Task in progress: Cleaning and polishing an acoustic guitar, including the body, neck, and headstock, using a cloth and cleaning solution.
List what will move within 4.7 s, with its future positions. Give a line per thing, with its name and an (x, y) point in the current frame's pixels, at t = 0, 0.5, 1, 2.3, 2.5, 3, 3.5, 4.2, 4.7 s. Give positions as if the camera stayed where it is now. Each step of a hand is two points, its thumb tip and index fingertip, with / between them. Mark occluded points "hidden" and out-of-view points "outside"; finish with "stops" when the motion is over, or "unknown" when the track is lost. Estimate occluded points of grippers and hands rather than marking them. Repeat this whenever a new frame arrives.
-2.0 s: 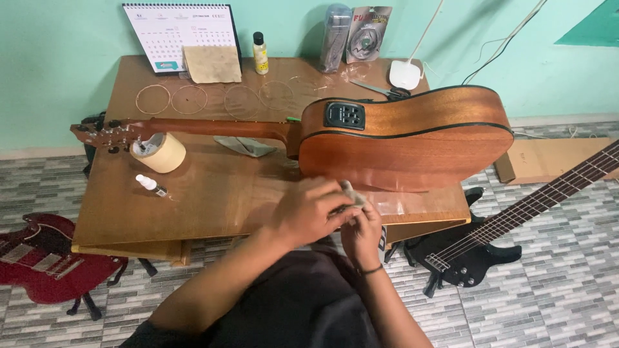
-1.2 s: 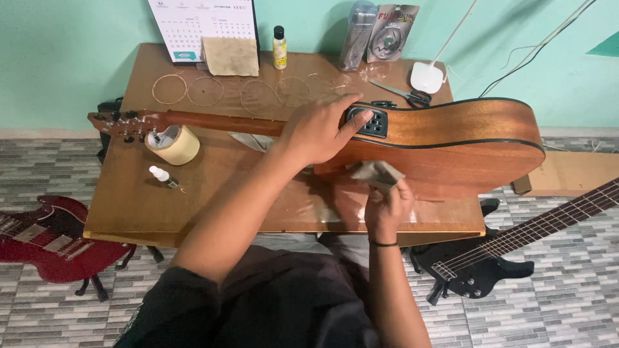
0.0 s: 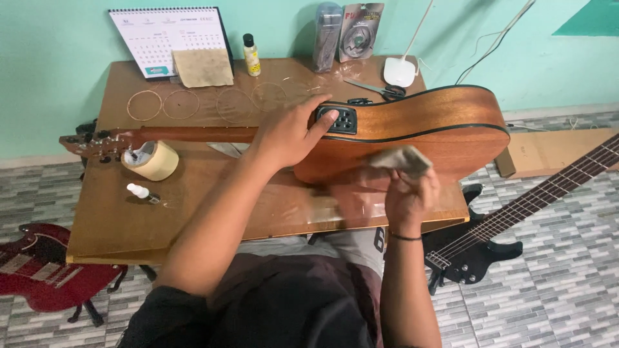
brown acoustic guitar: (372, 143) (371, 143) (371, 146) (367, 147) (398, 147) (356, 151) (348, 145) (340, 148) (342, 146)
small grey polishing cloth: (399, 161) (357, 171) (349, 165) (436, 111) (376, 132) (290, 162) (257, 133) (248, 125) (245, 126)
left hand: (332, 109)/(329, 94) (332, 113)/(331, 99) (331, 110)/(330, 96) (323, 104)/(332, 96) (326, 108)/(335, 101) (243, 124)/(253, 113) (226, 131)/(231, 118) stops
right hand: (407, 175)/(415, 156) (334, 189)/(341, 186) (307, 180)/(333, 176) (393, 135)/(425, 125) (327, 169)/(363, 140) (279, 198)/(275, 168) (247, 176)/(258, 140) (244, 173)/(246, 129) (243, 172)/(244, 138)

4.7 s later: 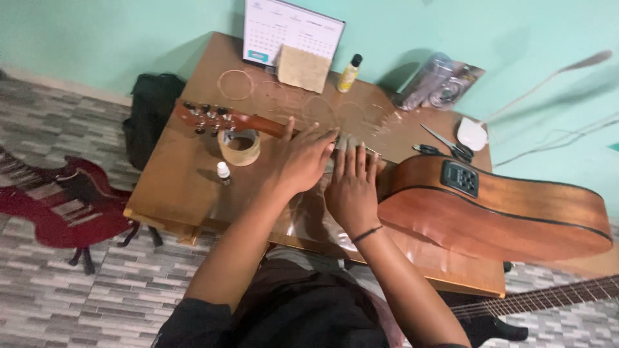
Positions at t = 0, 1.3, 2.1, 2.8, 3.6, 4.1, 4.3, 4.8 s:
brown acoustic guitar: (455, 201) (393, 187) (323, 174) (321, 168) (302, 167) (297, 168) (287, 166) (282, 162)
small grey polishing cloth: (347, 143) (237, 110) (230, 104) (189, 99) (161, 100) (220, 105) (199, 99) (181, 82)
left hand: (335, 143)/(336, 132) (173, 117)/(181, 100) (173, 110)/(184, 101) (175, 110)/(186, 102) (178, 112)/(168, 98) (182, 112)/(167, 98) (177, 111)/(167, 94) (170, 110)/(153, 87)
right hand: (329, 185)/(342, 154) (220, 151)/(238, 121) (217, 151)/(233, 117) (211, 129)/(199, 105) (166, 88)/(175, 106) (239, 102)/(232, 110) (214, 95)/(211, 106) (207, 75)/(240, 97)

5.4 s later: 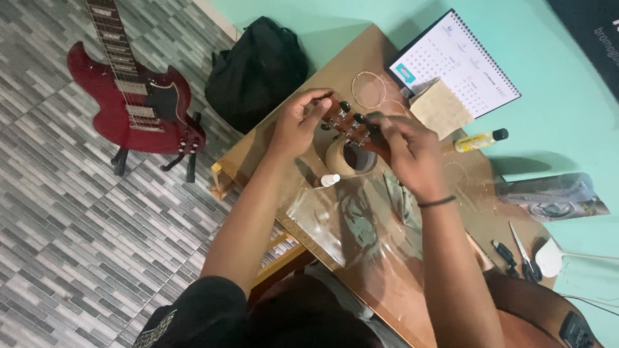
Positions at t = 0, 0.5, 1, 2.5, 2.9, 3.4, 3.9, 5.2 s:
brown acoustic guitar: (527, 304) (521, 294) (520, 300) (539, 329) (539, 329) (539, 329) (539, 329) (557, 336)
small grey polishing cloth: (374, 119) (349, 93) (340, 87) (281, 110) (283, 157) (289, 132) (288, 99) (318, 118)
left hand: (328, 105)/(336, 93) (329, 101)/(336, 93) (317, 95)/(329, 81) (283, 107)/(276, 111) (292, 138)/(277, 121) (293, 121)/(311, 112) (276, 117)/(262, 102) (319, 125)/(320, 110)
right hand: (389, 118)/(373, 121) (354, 108)/(351, 86) (358, 98)/(355, 89) (336, 210)/(320, 188) (301, 156)/(291, 126) (314, 127)/(318, 102) (381, 117)/(387, 108) (382, 151)/(376, 131)

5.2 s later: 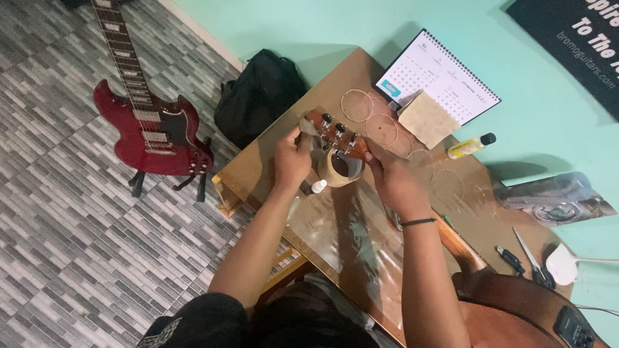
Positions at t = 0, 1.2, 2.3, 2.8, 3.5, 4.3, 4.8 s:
brown acoustic guitar: (513, 304) (525, 315) (538, 326) (539, 329) (555, 340) stops
small grey polishing cloth: (308, 130) (320, 141) (333, 144) (333, 128) (345, 152) (332, 148) (339, 155)
left hand: (308, 135)/(310, 123) (334, 151)/(312, 135) (382, 187)/(342, 148) (368, 171)/(333, 124) (369, 189)/(345, 144) (358, 181)/(326, 146) (364, 207)/(343, 164)
right hand: (366, 155)/(360, 138) (369, 157)/(363, 140) (373, 153)/(367, 139) (371, 158)/(366, 146) (373, 161)/(366, 150) (371, 158)/(366, 141) (370, 160)/(366, 144)

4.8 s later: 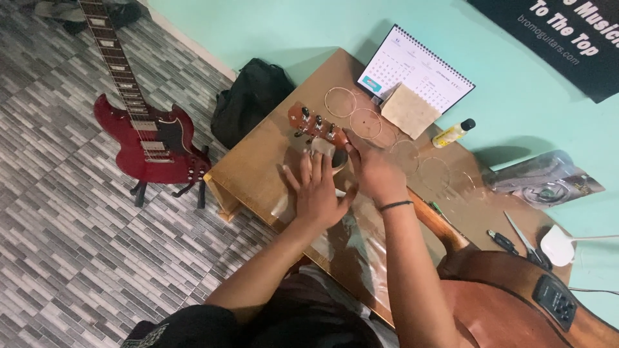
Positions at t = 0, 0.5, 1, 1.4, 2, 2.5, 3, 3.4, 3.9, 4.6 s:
small grey polishing cloth: (322, 148) (329, 151) (335, 151) (340, 147) (355, 162) (333, 146) (323, 142) (328, 144) (326, 134) (329, 122)
left hand: (349, 196)/(327, 156) (359, 191)/(336, 160) (358, 201)/(342, 163) (357, 196)/(342, 157) (351, 205)/(364, 173) (352, 188)/(336, 158) (347, 186)/(327, 153) (354, 188)/(330, 153) (344, 178)/(325, 134) (355, 160)/(330, 121)
right hand: (348, 148)/(344, 134) (349, 148)/(345, 136) (367, 133)/(358, 130) (369, 129)/(356, 132) (370, 128)/(359, 133) (364, 131)/(362, 134) (364, 133)/(355, 136) (365, 136)/(355, 140) (362, 137)/(353, 140) (359, 140)/(349, 141)

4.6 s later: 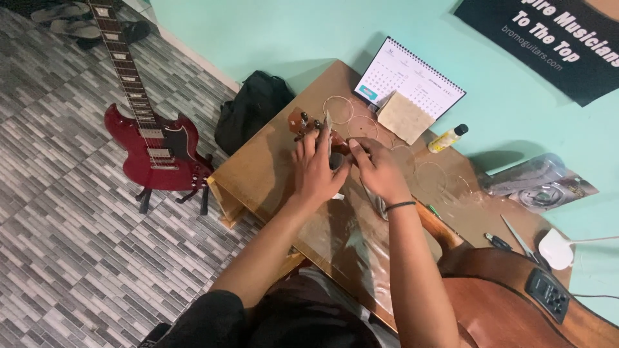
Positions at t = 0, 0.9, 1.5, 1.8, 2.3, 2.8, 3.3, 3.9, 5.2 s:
brown acoustic guitar: (498, 284) (500, 285) (500, 284) (500, 287) (502, 291) (521, 317) (522, 312) (518, 320) (483, 294)
small grey polishing cloth: (326, 126) (315, 127) (309, 137) (298, 143) (298, 153) (332, 165) hidden hidden hidden
left hand: (351, 162)/(327, 125) (345, 159)/(315, 120) (337, 152)/(300, 115) (312, 150)/(287, 118) (290, 148)/(291, 139) (335, 176)/(341, 190) (385, 168)/(378, 186) (395, 174)/(380, 189) (379, 176)/(359, 184)
right hand: (354, 141)/(345, 143) (354, 140)/(347, 142) (356, 140)/(348, 141) (355, 141)/(349, 141) (360, 147)/(354, 138) (396, 212)/(415, 188) (419, 218)/(419, 194) (408, 240)/(413, 210) (384, 234)/(389, 203)

